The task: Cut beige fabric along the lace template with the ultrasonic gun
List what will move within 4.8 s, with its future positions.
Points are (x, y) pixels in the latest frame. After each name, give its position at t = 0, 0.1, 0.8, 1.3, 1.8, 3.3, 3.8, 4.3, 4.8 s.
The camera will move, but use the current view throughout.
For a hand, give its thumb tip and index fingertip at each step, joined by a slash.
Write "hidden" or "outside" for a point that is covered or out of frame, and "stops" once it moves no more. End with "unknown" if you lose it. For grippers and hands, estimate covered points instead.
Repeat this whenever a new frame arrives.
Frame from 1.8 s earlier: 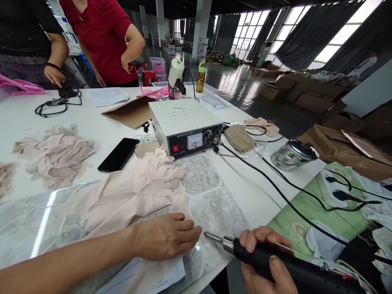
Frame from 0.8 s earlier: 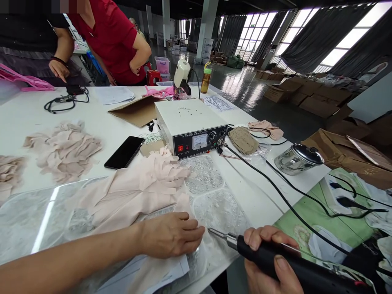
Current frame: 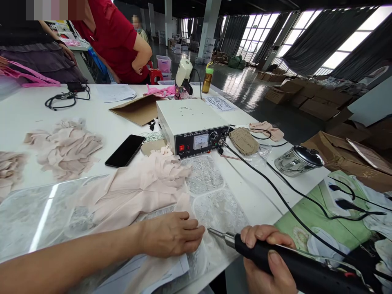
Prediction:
black ultrasonic cutting gun: (287, 265) (289, 265) (288, 266) (289, 266) (314, 279) (280, 267) (276, 261) (268, 251) (274, 256)
beige fabric piece: (163, 260) (164, 260) (165, 261) (163, 259) (172, 250) (162, 261) stops
left hand: (196, 244)/(198, 240) (195, 244)/(197, 241) (196, 244)/(196, 242) (196, 244)/(199, 240) (198, 243)/(203, 238) (193, 241)/(201, 236) (194, 240)/(202, 235) (193, 240)/(201, 237) (194, 240)/(204, 234)
right hand: (273, 249)/(273, 246) (277, 250)/(275, 245) (276, 252)/(272, 246) (272, 248)/(268, 246) (278, 251)/(271, 247) (273, 256)/(270, 252) (273, 249)/(269, 247) (263, 242)/(260, 238) (270, 244)/(265, 245)

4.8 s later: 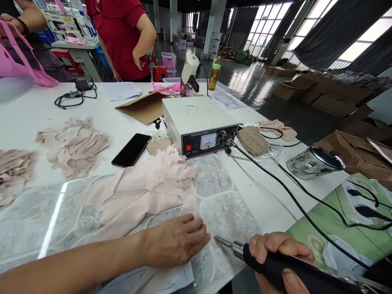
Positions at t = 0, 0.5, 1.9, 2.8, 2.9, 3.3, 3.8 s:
black ultrasonic cutting gun: (295, 274) (293, 267) (297, 256) (290, 254) (290, 254) (314, 284) outside
beige fabric piece: (170, 265) (172, 262) (177, 251) (176, 252) (176, 252) (178, 261) (184, 273)
left hand: (203, 245)/(212, 239) (203, 244)/(210, 239) (199, 247)/(208, 238) (198, 246)/(208, 239) (198, 246)/(208, 240) (201, 258)/(207, 251) (195, 288)/(208, 270)
right hand: (291, 260)/(284, 259) (282, 256)/(278, 250) (270, 234)/(266, 230) (264, 234)/(261, 233) (261, 234)/(260, 234) (290, 263)/(283, 257) (288, 281)/(282, 273)

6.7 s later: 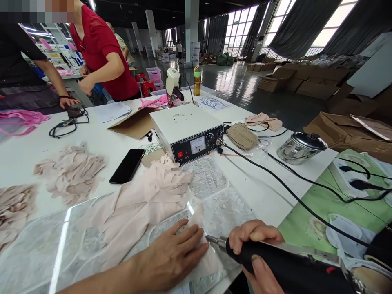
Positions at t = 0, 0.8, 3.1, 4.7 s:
black ultrasonic cutting gun: (289, 266) outside outside hidden
left hand: (197, 259)/(208, 247) (189, 231)/(200, 221) (196, 246)/(201, 236) (192, 245)/(202, 241)
right hand: (253, 251)/(257, 244) (267, 273)/(263, 265) outside/(261, 277) unknown

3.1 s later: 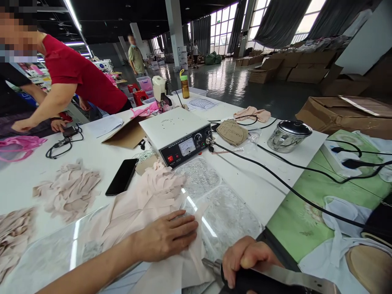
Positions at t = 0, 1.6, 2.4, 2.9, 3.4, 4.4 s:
black ultrasonic cutting gun: (279, 284) hidden hidden (255, 250) (252, 246) (272, 248)

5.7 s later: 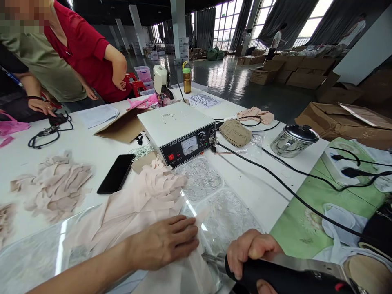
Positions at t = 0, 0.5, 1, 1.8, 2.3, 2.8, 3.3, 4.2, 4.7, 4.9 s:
black ultrasonic cutting gun: (289, 278) (284, 280) (287, 281) (280, 240) (278, 237) (269, 235) (269, 236) (282, 264) (271, 246) (271, 247)
right hand: (267, 266)/(258, 262) (263, 262)/(253, 266) (267, 260)/(258, 265) (242, 222)/(242, 215) (249, 225)/(245, 216) (240, 224)/(237, 216) (235, 223)/(236, 221) (250, 253)/(244, 243) (239, 235)/(237, 230) (239, 238)/(238, 232)

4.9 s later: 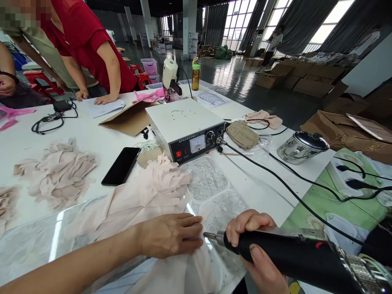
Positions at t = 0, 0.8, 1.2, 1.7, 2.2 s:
black ultrasonic cutting gun: (289, 253) (289, 246) (286, 242) (316, 260) (314, 273)
beige fabric piece: (186, 263) (186, 261) (186, 260) (186, 267) (179, 274)
left hand: (197, 248)/(201, 242) (195, 247)/(200, 242) (196, 248)/(200, 242) (191, 253)/(205, 244) (145, 282)/(151, 263)
right hand: (254, 241)/(252, 235) (255, 233)/(252, 228) (251, 229)/(250, 224) (282, 241)/(278, 232) (301, 257)/(302, 248)

